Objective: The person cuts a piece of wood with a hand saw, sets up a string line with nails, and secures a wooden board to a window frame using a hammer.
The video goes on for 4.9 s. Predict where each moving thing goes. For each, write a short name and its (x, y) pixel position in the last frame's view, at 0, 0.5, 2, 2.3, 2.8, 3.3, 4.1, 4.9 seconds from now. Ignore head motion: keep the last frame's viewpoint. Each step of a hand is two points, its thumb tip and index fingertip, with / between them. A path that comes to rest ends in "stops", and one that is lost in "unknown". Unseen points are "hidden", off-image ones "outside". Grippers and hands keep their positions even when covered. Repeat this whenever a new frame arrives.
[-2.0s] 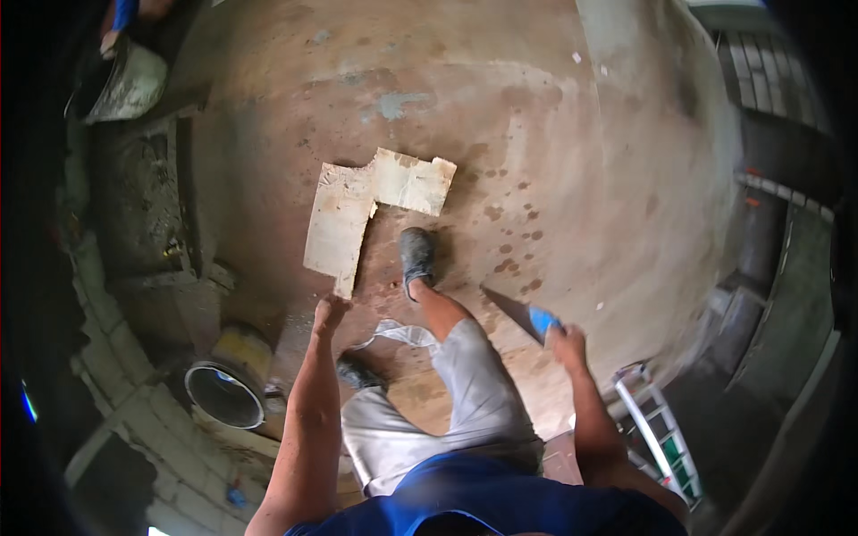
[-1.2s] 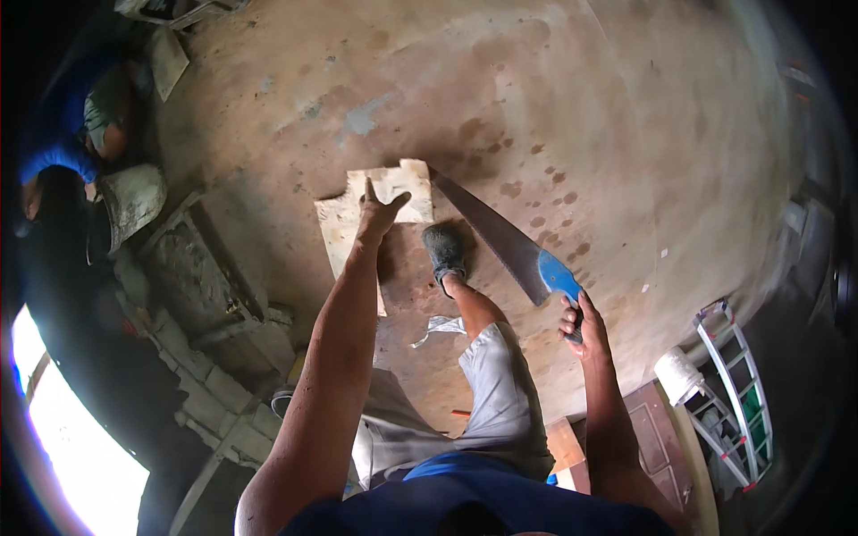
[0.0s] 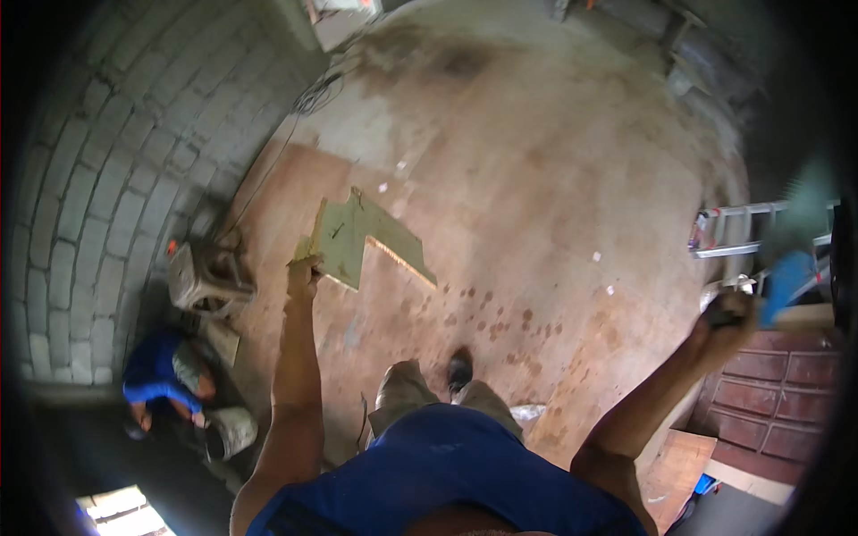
L-shaped plywood piece: (351, 233) (435, 105) (554, 28) (595, 2) outside outside outside (677, 3)
hand saw with blue handle: (796, 241) (710, 107) (655, 84) (672, 62) (688, 38) (696, 17) outside outside
left hand: (319, 251)/(316, 248) (394, 116)/(392, 116) (542, 22)/(538, 20) outside outside outside outside outside
right hand: (749, 308)/(737, 312) (707, 234)/(699, 246) (643, 130)/(646, 137) (650, 118)/(653, 122) (682, 77)/(683, 80) (693, 46)/(694, 47) (695, 15)/(698, 19) (680, 7)/(684, 10)

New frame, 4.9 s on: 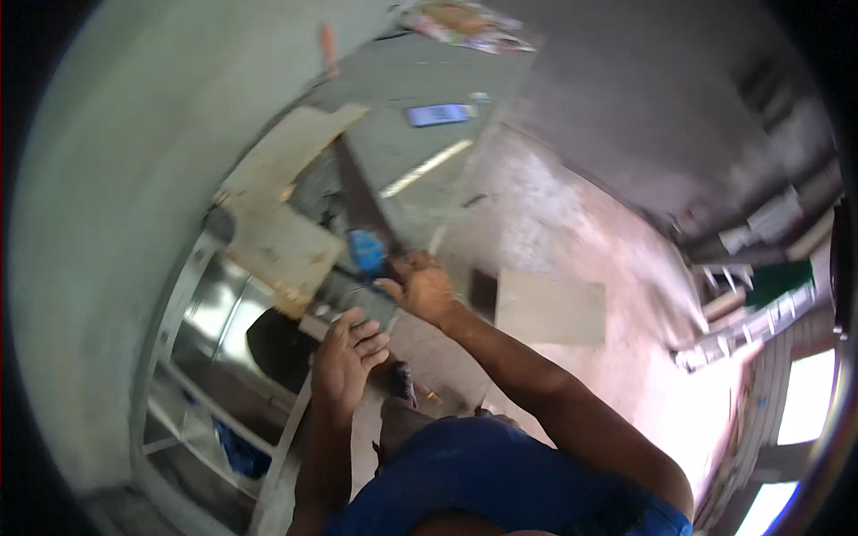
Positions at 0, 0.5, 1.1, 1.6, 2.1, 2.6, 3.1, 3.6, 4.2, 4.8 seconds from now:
hand saw with blue handle: (362, 214) (757, 420) hidden hidden hidden hidden hidden hidden hidden hidden
left hand: (339, 321)/(363, 311) (708, 528)/(715, 517) (654, 497)/(658, 494) (612, 383)/(606, 379) (680, 428)/(676, 422) (689, 423)/(686, 419) (728, 411)/(726, 407) (729, 412)/(729, 410) (747, 407)/(745, 405) (751, 405)/(750, 403)
right hand: (388, 279)/(397, 256) (591, 408)/(593, 402) (608, 520)/(606, 518) outside (629, 519)/(625, 518) (666, 510)/(663, 510) (695, 491)/(692, 491) (716, 480)/(713, 480) (729, 468)/(727, 469) (741, 462)/(739, 462)

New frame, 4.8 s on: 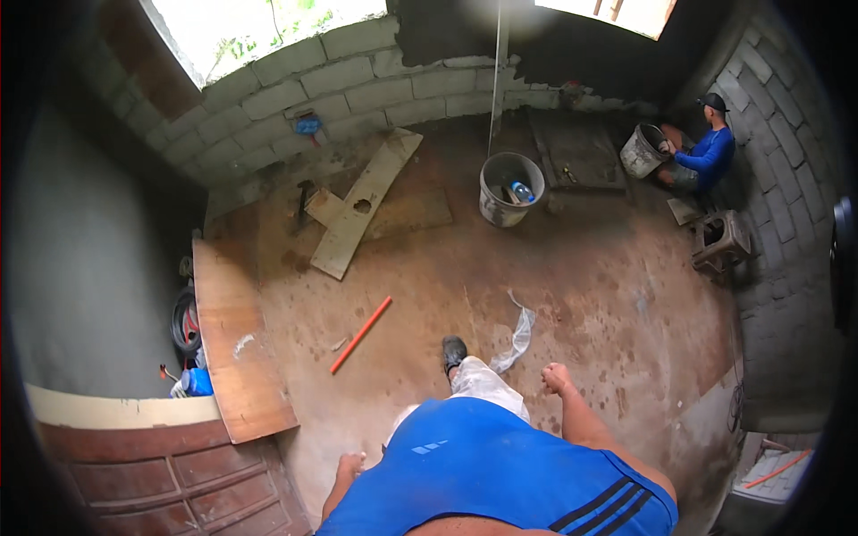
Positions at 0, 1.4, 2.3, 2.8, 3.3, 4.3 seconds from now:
long aluminium straightedge: (500, 64) (500, 64) (513, 46) (458, 1) (324, 36) (311, 44)
left hand: (370, 452)/(366, 451) (338, 247)/(331, 255) (357, 197)/(350, 208) (352, 94)/(353, 85) (339, 41)/(337, 40) (317, 70)/(317, 67)
right hand: (542, 369)/(540, 373) (513, 62)/(522, 64) (509, 23)/(525, 26) (448, 11)/(457, 10) (380, 17)/(387, 6) (478, 139)/(489, 148)

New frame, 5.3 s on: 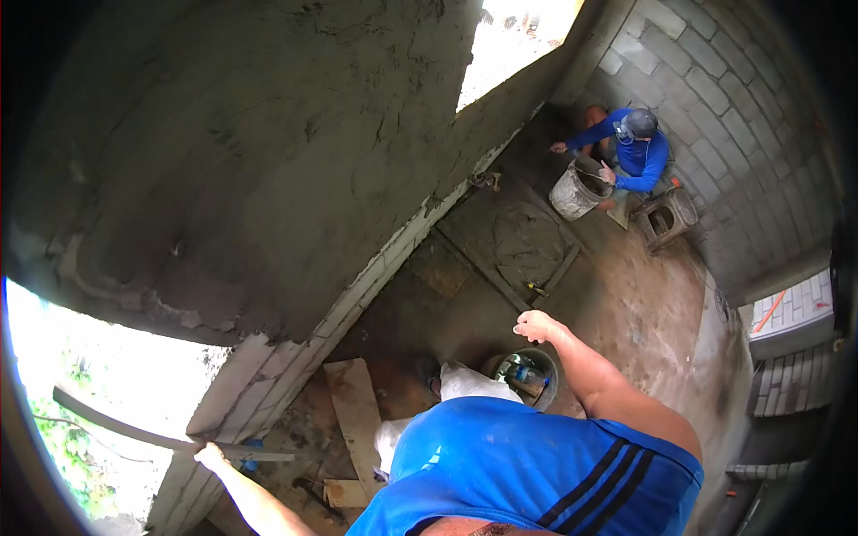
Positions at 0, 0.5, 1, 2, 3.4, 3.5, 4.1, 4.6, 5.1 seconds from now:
long aluminium straightedge: (174, 444) (189, 439) (113, 427) stops
thin string line: hidden hidden hidden hidden (484, 190) (481, 189) (523, 175) (564, 145) (517, 180)
left hand: (201, 429)/(198, 446) (263, 434)/(264, 441) (353, 460)/(342, 456) (356, 424)/(345, 425) (478, 193)/(480, 194) (476, 190)/(477, 190) (538, 210)/(538, 207) (563, 140)/(560, 146) (526, 190)/(522, 185)
right hand: (517, 328)/(524, 330) (503, 286)/(513, 291) (459, 213)/(462, 215) (451, 211)/(450, 210) (484, 215)/(487, 222) (480, 215)/(481, 228) (508, 150)/(489, 161) (610, 122)/(583, 115) (533, 159)/(513, 185)

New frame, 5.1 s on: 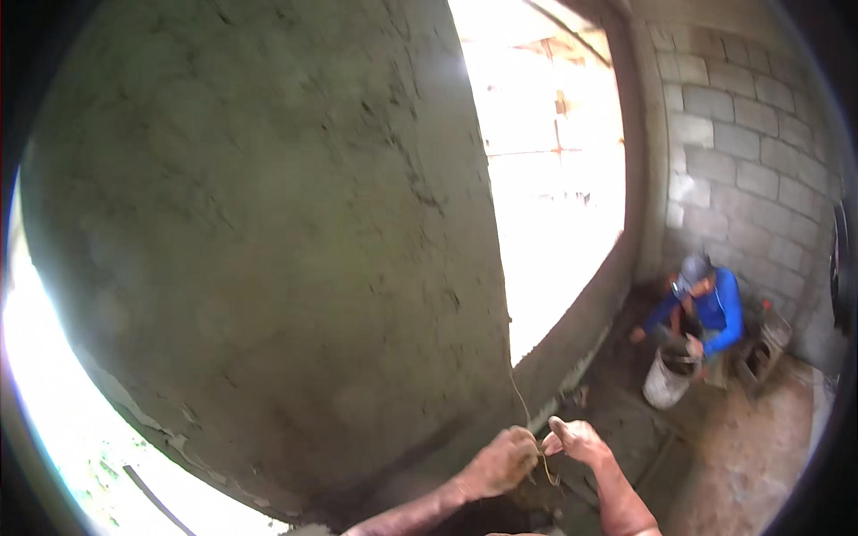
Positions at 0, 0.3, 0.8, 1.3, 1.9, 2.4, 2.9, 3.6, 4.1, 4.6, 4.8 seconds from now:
thin string line: (536, 440) (567, 389) (627, 209) (635, 192) (592, 155) (542, 165) (545, 149) (542, 372) (465, 456) outside outside
left hand: (535, 454)/(533, 449) (555, 407)/(552, 397) outside outside outside outside outside (336, 320)/(316, 295) (456, 474)/(451, 458) outside outside
right hand: (557, 414)/(544, 437) (585, 343)/(583, 339) (645, 244)/(637, 237) (636, 240)/(630, 250) (577, 222)/(575, 227) (560, 206)/(557, 213) (574, 223)/(573, 229) (556, 367)/(556, 373) (476, 455)/(462, 456) outside outside

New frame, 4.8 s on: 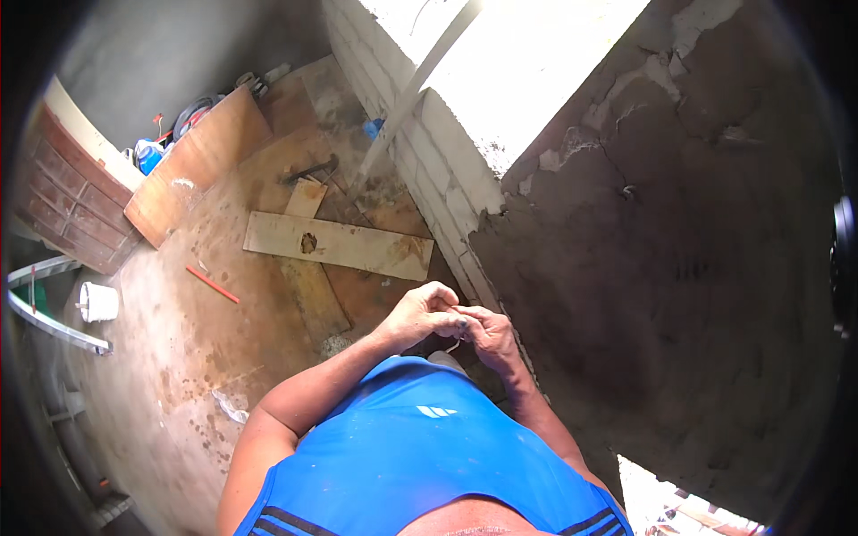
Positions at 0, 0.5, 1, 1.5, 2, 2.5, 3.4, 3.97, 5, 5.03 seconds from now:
thin string line: (457, 340) (446, 301) hidden hidden hidden (395, 338) (354, 252) (274, 251) (305, 258) (306, 267)
left hand: (456, 315)/(456, 301) (443, 286)/(447, 282) (410, 264)/(418, 264) (404, 298)/(414, 307) (391, 373)/(408, 372) (390, 330)/(408, 326) (347, 222)/(356, 220) (270, 238)/(277, 232) (290, 187)/(292, 186) (292, 192)/(293, 191)
right hand: (463, 315)/(455, 308) (451, 278)/(454, 289) (429, 271)/(429, 285) (433, 323)/(429, 330) (394, 376)/(398, 371) (412, 327)/(412, 340) (364, 268)/(361, 276) (275, 256)/(276, 268) (296, 263)/(297, 271) (298, 270)/(299, 278)

